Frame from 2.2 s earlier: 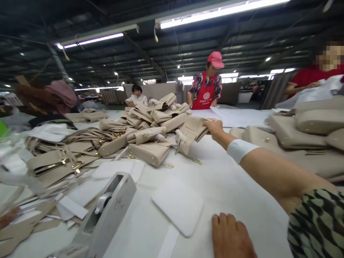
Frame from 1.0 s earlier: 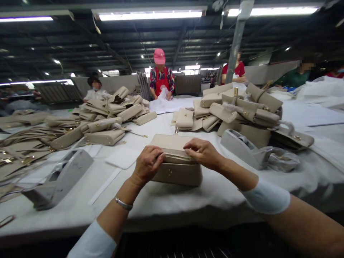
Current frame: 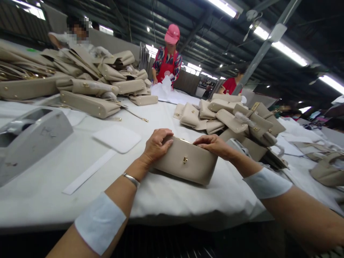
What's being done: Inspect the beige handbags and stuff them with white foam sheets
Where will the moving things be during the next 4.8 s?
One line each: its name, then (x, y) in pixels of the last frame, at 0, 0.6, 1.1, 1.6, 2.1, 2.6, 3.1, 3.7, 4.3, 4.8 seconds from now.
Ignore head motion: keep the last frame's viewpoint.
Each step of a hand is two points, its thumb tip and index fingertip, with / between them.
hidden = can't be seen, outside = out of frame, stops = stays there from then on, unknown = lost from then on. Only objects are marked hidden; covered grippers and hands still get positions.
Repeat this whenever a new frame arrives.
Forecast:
beige handbag with gold clasp: (185, 160) (185, 151) (189, 150) (188, 152) (187, 151) (195, 160) (196, 161) (195, 162) stops
left hand: (170, 141)/(172, 135) (164, 144)/(165, 141) (174, 145)/(175, 145) (183, 152)/(180, 153) (185, 147)/(182, 150) (187, 158)/(182, 150) (189, 156)/(189, 157) (190, 155)/(184, 151) (188, 158)/(182, 159) (188, 163)/(181, 163)
right hand: (197, 147)/(194, 146) (188, 151)/(183, 149) (188, 149)/(184, 147) (187, 150)/(182, 149) (191, 145)/(193, 145) (202, 145)/(202, 143) (199, 144)/(199, 143) (199, 144)/(199, 143) (201, 148)/(200, 147) (201, 151)/(200, 149)

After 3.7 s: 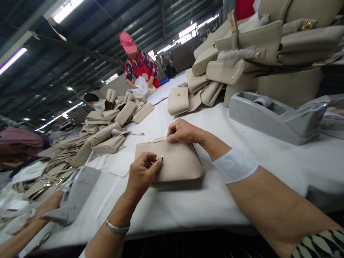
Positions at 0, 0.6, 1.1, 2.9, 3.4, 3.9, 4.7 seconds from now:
left hand: (161, 160)/(156, 157) (159, 165)/(158, 166) (157, 171)/(155, 172) (162, 174)/(160, 178) (132, 245)/(129, 252) outside (155, 161)/(158, 154)
right hand: (169, 141)/(169, 139) (166, 148)/(165, 147) (165, 151)/(164, 150) (165, 150)/(166, 148) (170, 142)/(170, 141) (170, 139)/(170, 138) (172, 148)/(172, 147)

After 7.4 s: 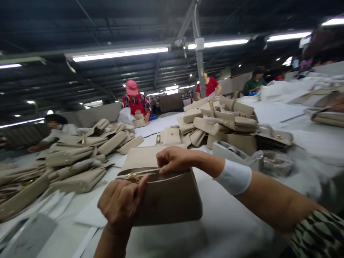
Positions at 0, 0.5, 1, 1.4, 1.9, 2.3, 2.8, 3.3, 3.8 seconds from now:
beige handbag with gold clasp: (163, 190) (160, 208) (159, 211) (153, 217) (156, 209) (156, 211) (153, 209) (154, 221) (157, 214)
white foam sheet: (92, 214) (92, 214) (92, 214) (92, 214) (92, 214) (92, 214) (109, 205) (111, 200) (99, 180)
left hand: (144, 185)/(140, 196) (132, 220)/(130, 227) (126, 225)/(125, 225) (124, 227)/(123, 223) (123, 224)/(124, 228) (108, 224)/(106, 214) (94, 236)/(106, 203) (99, 224)/(115, 196) (90, 186)/(93, 183)
right hand: (162, 178)/(161, 173) (162, 185)/(160, 187) (135, 216)/(130, 209) (124, 218)/(127, 216) (182, 190)/(180, 189) (163, 208)/(153, 195) (159, 215)/(151, 203) (135, 206)/(155, 199) (129, 200)/(133, 193)

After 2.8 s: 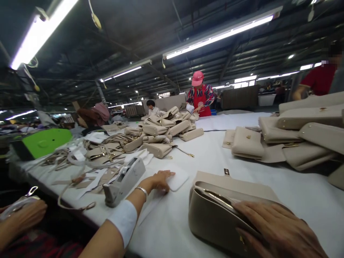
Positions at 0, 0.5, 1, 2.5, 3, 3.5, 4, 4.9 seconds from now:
beige handbag with gold clasp: (231, 215) (245, 236) (241, 227) (251, 248) (251, 248) (252, 236) (250, 231) (252, 242)
white foam sheet: (175, 177) (177, 174) (173, 154) (222, 192) (229, 170) (242, 163) (259, 168) (248, 202)
left hand: (165, 193)/(173, 174) (169, 187)/(180, 172) (170, 156)/(170, 154) (204, 193)/(225, 196) (207, 186)/(215, 175) (230, 227)/(222, 218) (226, 222)/(222, 216) (213, 217)/(223, 215)
right hand: (243, 229)/(235, 209) (222, 202)/(242, 208) (209, 189)/(208, 183) (229, 177)/(219, 178) (241, 168)/(240, 167) (257, 160)/(254, 161) (279, 164)/(277, 166) (262, 203)/(259, 186)

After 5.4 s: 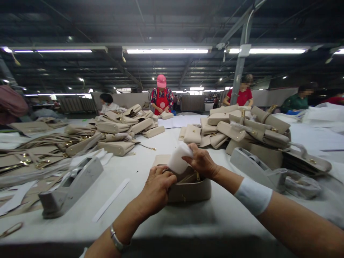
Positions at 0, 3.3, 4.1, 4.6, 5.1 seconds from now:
beige handbag with gold clasp: (184, 185) (179, 185) (178, 182) (177, 180) (177, 179)
white foam sheet: (180, 158) (174, 172) (169, 173) (170, 172) hidden
left hand: (167, 187)/(174, 186) (166, 190)/(171, 180) (166, 187)/(168, 181) (164, 191)/(166, 184) (161, 191)/(163, 172)
right hand: (184, 158)/(187, 150) (178, 171)/(181, 176) (176, 181)/(177, 182) (168, 183)/(172, 183) unknown

